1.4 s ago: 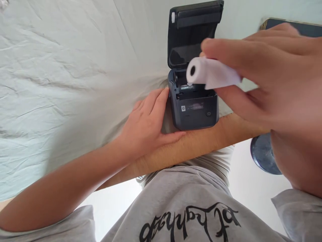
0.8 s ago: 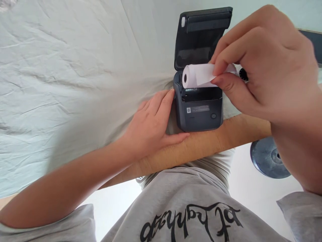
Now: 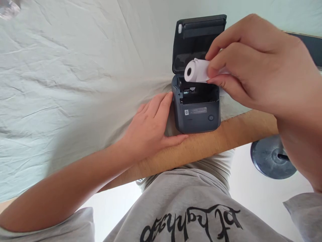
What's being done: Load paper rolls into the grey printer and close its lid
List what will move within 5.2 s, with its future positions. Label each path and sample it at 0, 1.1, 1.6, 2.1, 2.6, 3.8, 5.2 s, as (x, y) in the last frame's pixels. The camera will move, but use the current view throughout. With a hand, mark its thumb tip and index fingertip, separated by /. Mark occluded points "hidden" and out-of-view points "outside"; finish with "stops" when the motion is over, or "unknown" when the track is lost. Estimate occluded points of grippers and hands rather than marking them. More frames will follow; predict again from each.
white paper roll with narrow core: (206, 71) (196, 89) (194, 89) (196, 93) (197, 99) stops
left hand: (184, 137)/(173, 93) (182, 136)/(176, 87) (182, 137)/(177, 88) (182, 135)/(192, 100) (177, 129)/(189, 119) (182, 131)/(198, 111) (185, 136)/(179, 94)
right hand: (204, 75)/(205, 77) (192, 92)/(195, 88) (187, 95)/(205, 94) unknown

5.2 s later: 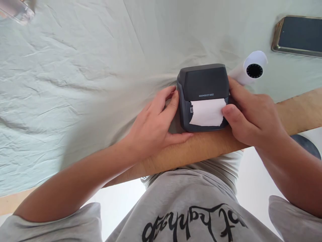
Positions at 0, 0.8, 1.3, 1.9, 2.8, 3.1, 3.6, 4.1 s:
white paper roll with narrow core: (204, 96) (204, 96) (201, 91) (204, 85) (239, 47) (267, 54) (301, 63) (290, 65)
left hand: (190, 135)/(184, 91) (190, 133)/(178, 90) (191, 134)/(178, 90) (194, 137)/(178, 91) (193, 136)/(178, 91) (191, 134)/(178, 90) (187, 131)/(175, 91) (188, 133)/(176, 91)
right hand: (217, 106)/(211, 75) (226, 79)/(227, 51) (196, 91)/(205, 83) (207, 80)/(208, 83) (208, 70)/(222, 46) unknown

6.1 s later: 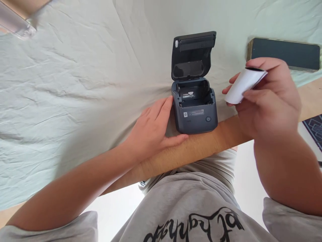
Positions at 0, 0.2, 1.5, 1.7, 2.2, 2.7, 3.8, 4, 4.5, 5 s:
thin white paper roll with wide black core: (245, 85) (232, 77) (194, 97) (194, 97) (194, 97) (194, 97) (194, 97) (194, 97) (188, 96) (253, 81)
left hand: (184, 135)/(172, 98) (185, 134)/(172, 97) (182, 134)/(189, 113) (182, 134)/(189, 112) (182, 135)/(184, 102) (186, 138)/(173, 99) (186, 137)/(171, 94) (186, 136)/(172, 94) (184, 135)/(170, 96) (181, 136)/(170, 96)
right hand: (231, 97)/(234, 68) (221, 89)/(212, 64) (219, 66)/(220, 36) (200, 84)/(197, 64) (191, 96)/(183, 79) (200, 86)/(195, 80) (194, 106)/(193, 72) (201, 71)/(199, 54) (188, 96)/(187, 89) (233, 75)/(225, 66)

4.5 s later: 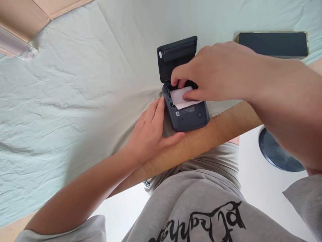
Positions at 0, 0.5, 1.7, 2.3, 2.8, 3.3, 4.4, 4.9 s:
white paper roll with narrow core: hidden hidden (247, 72) (250, 63) (189, 82) (186, 95) (187, 99) (187, 99)
thin white paper roll with wide black core: (182, 95) (235, 76) (212, 82) stops
left hand: (182, 133)/(166, 97) (179, 134)/(165, 98) (179, 133)/(165, 97) (181, 134)/(166, 97) (185, 135)/(169, 98) (185, 136)/(168, 95) (184, 135)/(188, 107) (184, 134)/(187, 115)
right hand: (182, 96)/(180, 89) (216, 73)/(211, 64) (224, 84)/(241, 53) (223, 83)/(233, 53) (186, 84)/(176, 80) (188, 94)/(183, 100) (199, 110)/(192, 116) (194, 73)/(185, 18)

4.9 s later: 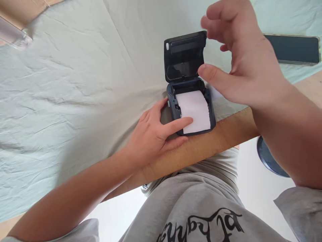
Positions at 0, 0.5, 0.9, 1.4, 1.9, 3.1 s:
left hand: (186, 137)/(190, 118) (185, 139)/(191, 119) (184, 139)/(181, 101) (177, 135)/(180, 101) (189, 138)/(178, 98) (191, 141)/(182, 97)
right hand: (202, 74)/(196, 13) (217, 105)/(202, 87) (208, 119)/(196, 97) (203, 121)/(193, 96) (205, 121)/(197, 95) (208, 121)/(218, 122)

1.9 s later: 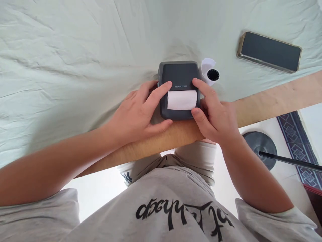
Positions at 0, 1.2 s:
right hand: (190, 110)/(187, 83) (193, 110)/(202, 112)

